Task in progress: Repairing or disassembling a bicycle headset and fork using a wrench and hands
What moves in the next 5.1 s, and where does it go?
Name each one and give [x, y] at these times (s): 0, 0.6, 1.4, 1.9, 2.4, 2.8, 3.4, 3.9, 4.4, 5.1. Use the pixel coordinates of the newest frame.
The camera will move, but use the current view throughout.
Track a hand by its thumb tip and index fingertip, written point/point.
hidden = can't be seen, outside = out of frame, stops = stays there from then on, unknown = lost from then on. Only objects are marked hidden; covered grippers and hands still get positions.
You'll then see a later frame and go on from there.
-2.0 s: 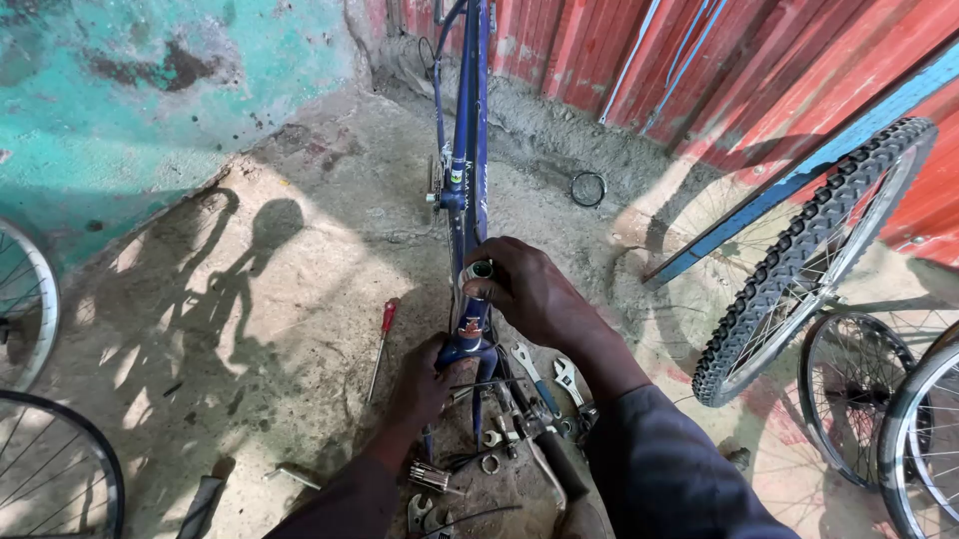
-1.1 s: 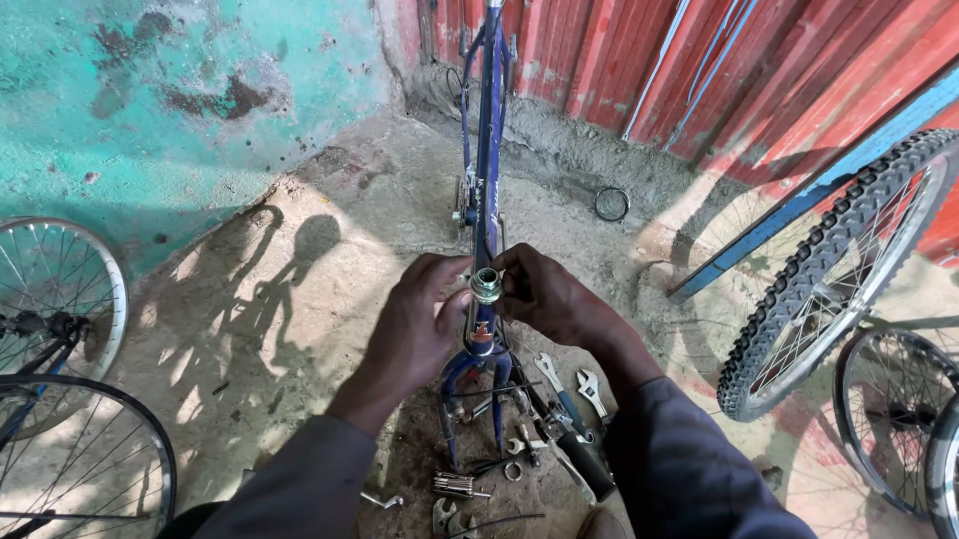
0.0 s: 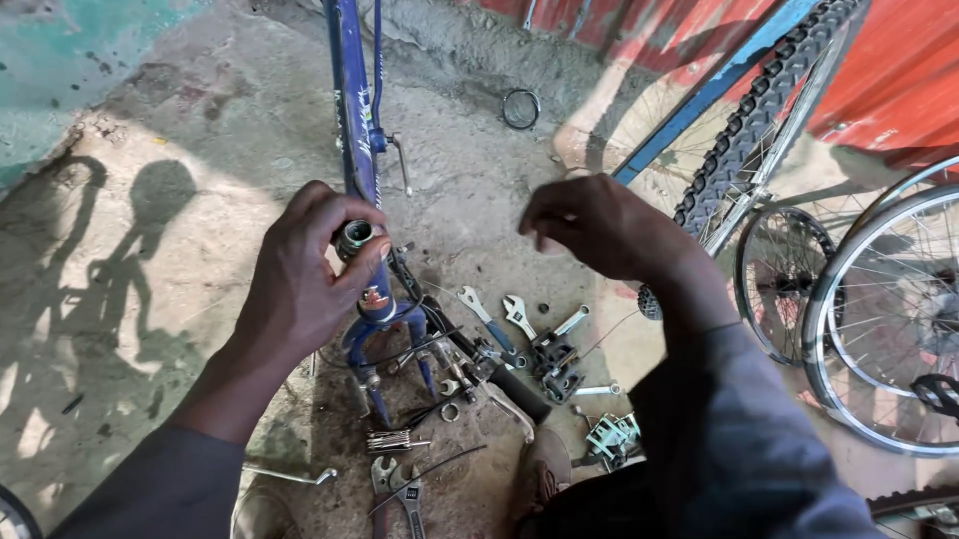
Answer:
blue bicycle frame: [357, 127] [361, 170] [311, 142] [334, 94] [306, 95] [306, 95] [306, 95] [306, 95] [351, 98] [361, 100]
blue bicycle fork: [384, 329] [384, 329] [384, 329] [365, 332] [292, 452] [292, 452] [292, 452] [292, 452] [356, 352] [374, 366]
large green-handled adjustable wrench: [411, 506] [411, 506] [411, 506] [409, 462] [407, 420] [390, 352] [383, 349] [388, 361] [435, 350] [423, 301]
left hand: [382, 244]/[379, 221] [384, 236]/[391, 235] [377, 257]/[380, 210] [397, 347]/[358, 265] [286, 272]/[310, 303] [314, 413]/[358, 341] [312, 368]/[305, 348] [312, 359]/[304, 344] [377, 355]/[350, 285] [414, 320]/[395, 326]
right hand: [534, 227]/[523, 236] [583, 282]/[572, 287] [392, 475]/[411, 463] unknown

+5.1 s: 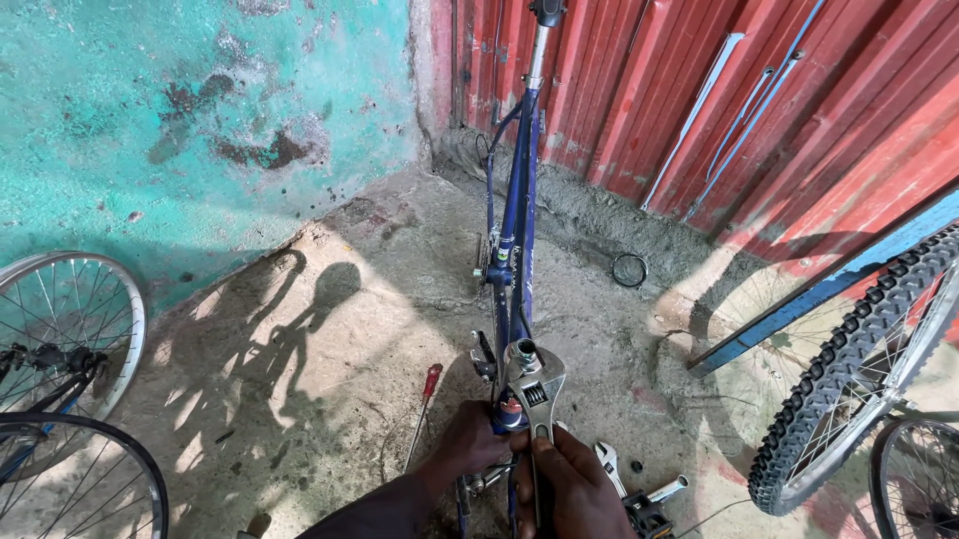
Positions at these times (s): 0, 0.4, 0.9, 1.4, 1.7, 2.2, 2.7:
blue bicycle fork: [485, 467] [481, 472] [481, 472] [474, 480] [473, 486] [475, 494] [482, 476]
large green-handled adjustable wrench: [539, 419] [540, 419] [545, 424] [529, 420] [528, 422] [520, 419] [539, 408]
left hand: [524, 435]/[505, 437] [515, 434]/[498, 438] [523, 430]/[505, 441] [511, 416]/[500, 438] [500, 409]/[502, 432] [493, 408]/[500, 399] [504, 419]/[501, 428]
right hand: [536, 437]/[520, 451] [535, 431]/[507, 441] [546, 415]/[509, 424] [527, 416]/[501, 420] [525, 407]/[501, 412] [518, 395]/[492, 402] [519, 404]/[518, 410]

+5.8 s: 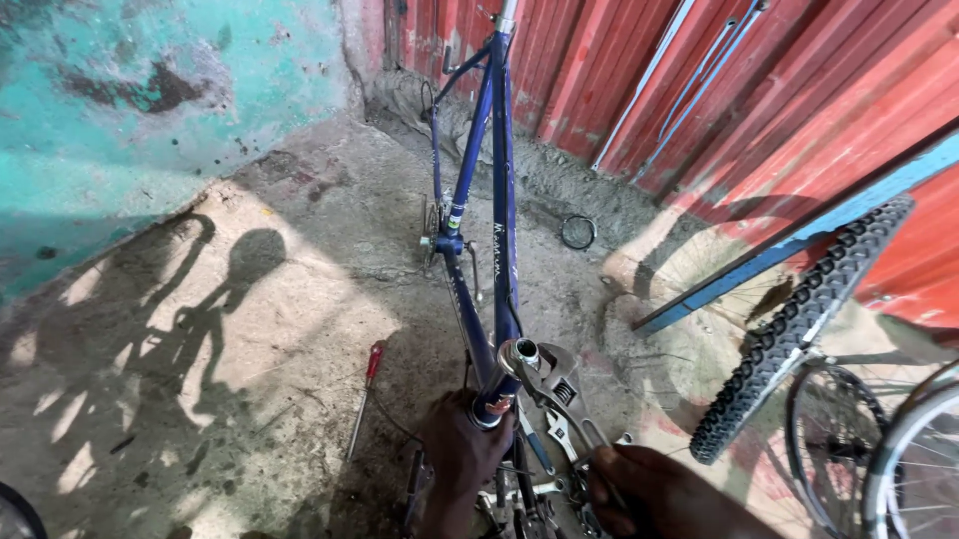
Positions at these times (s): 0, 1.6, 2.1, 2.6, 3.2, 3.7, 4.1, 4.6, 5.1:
blue bicycle frame: [498, 232] [493, 251] [480, 248] [462, 239] [472, 249] [454, 226] [467, 231] [471, 246] [465, 239]
blue bicycle fork: [494, 461] [488, 473] [460, 487] [456, 477] [449, 498] [439, 474] [439, 468] stops
large green-handled adjustable wrench: [581, 419] [606, 323] hidden hidden hidden hidden hidden hidden hidden
silver threaded headset nut: [521, 356] [486, 401] [486, 401] [486, 401] [486, 401] [486, 401] [486, 401] [476, 391] [466, 370]
left hand: [505, 408]/[481, 405] [510, 415]/[487, 416] [502, 450]/[478, 424] [476, 436]/[458, 439] [461, 439]/[444, 441] [441, 434]/[433, 427] [452, 456]/[424, 427] [468, 376]/[476, 342] [470, 373]/[463, 347]
right hand: [592, 499]/[588, 451] [609, 323]/[632, 346] outside outside [427, 424]/[471, 368] [426, 397]/[455, 366] [436, 402]/[468, 368] [442, 431]/[480, 395] [460, 415]/[475, 405]

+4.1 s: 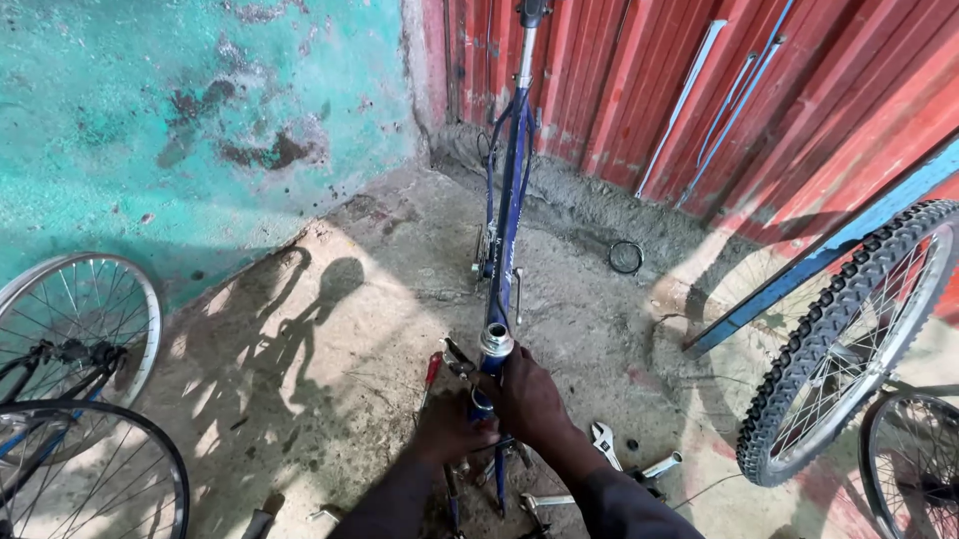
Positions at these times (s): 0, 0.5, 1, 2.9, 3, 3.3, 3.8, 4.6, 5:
blue bicycle fork: [482, 442] [474, 429] [474, 429] [470, 431] [473, 431] [469, 437] [463, 453] [468, 437] [469, 438]
large green-handled adjustable wrench: hidden hidden hidden [558, 458] [541, 421] [494, 397] [487, 402] [520, 316] [531, 287]
silver threaded headset nut: [496, 338] [494, 341] [492, 337] [515, 337] [515, 337] [515, 337] [508, 339] [498, 338] [496, 338]
left hand: [495, 434]/[472, 411] [494, 340]/[501, 318] [498, 343]/[494, 327] [510, 389]/[510, 381] [500, 405]/[515, 383] [498, 399]/[498, 388] [502, 411]/[505, 387] [503, 396]/[485, 378] [501, 399]/[486, 380]
right hand: [477, 378]/[506, 355] [480, 397]/[513, 374] [493, 383]/[508, 379] [563, 446]/[549, 440] [536, 414]/[521, 436] [497, 378]/[470, 391] [483, 379]/[465, 398] [499, 299]/[548, 328] [533, 269]/[548, 311]

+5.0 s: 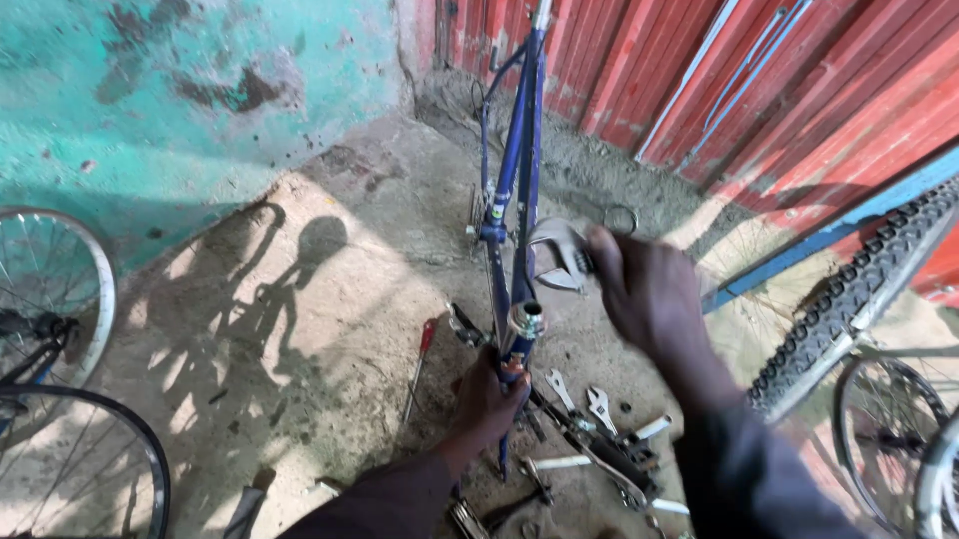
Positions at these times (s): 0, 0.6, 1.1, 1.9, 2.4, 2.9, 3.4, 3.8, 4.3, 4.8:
blue bicycle frame: [521, 214] [528, 208] [537, 210] [540, 200] stops
blue bicycle fork: [494, 416] [505, 411] [515, 397] stops
left hand: [524, 373]/[505, 353] [531, 365]/[512, 355] [455, 360]/[474, 361] [558, 315]/[523, 277] [529, 320]/[541, 301] [556, 306]/[526, 268] [537, 322]/[544, 302] [556, 323]/[545, 289] [567, 320]/[524, 292] [569, 323]/[527, 300]
right hand: [591, 241]/[601, 287] [559, 477]/[570, 502] [521, 352]/[545, 338] [524, 343]/[541, 333] [518, 348]/[543, 327] [531, 336]/[541, 333] [519, 347]/[539, 327] [537, 334]/[541, 317] [540, 327]/[541, 333] [539, 330]/[539, 337]

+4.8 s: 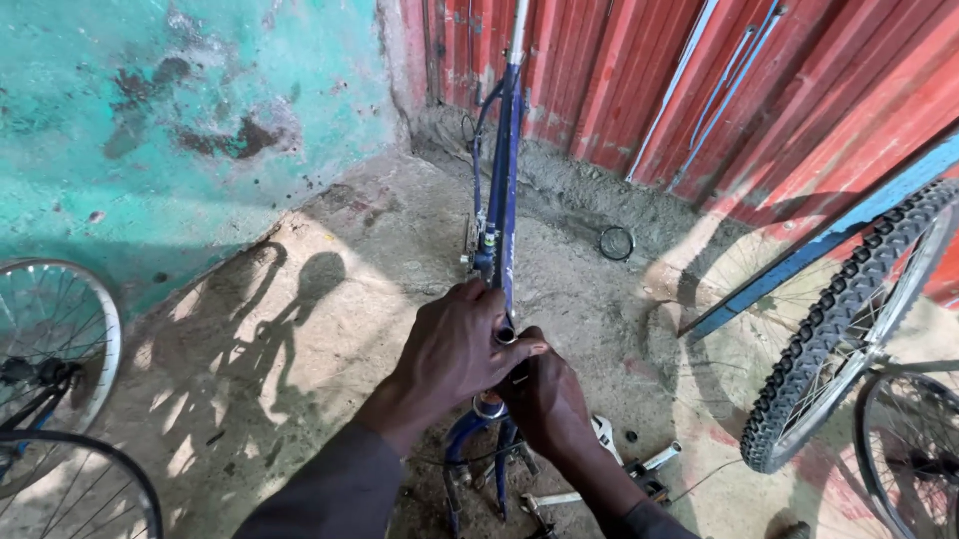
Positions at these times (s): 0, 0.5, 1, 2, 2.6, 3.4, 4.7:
blue bicycle frame: [503, 234] [495, 229] [494, 226] [500, 228] [497, 253] [483, 225] [500, 228]
left hand: [534, 349]/[492, 328] [525, 346]/[496, 305] [535, 345]/[481, 313] [533, 340]/[481, 317] [526, 383]/[481, 359] [504, 377]/[479, 355] [519, 383]/[492, 306]
right hand: [505, 358]/[507, 365] [495, 363]/[505, 359] [493, 361]/[501, 356] [499, 353]/[505, 360] [488, 341]/[510, 330] [492, 337]/[477, 336] [494, 344]/[501, 324]

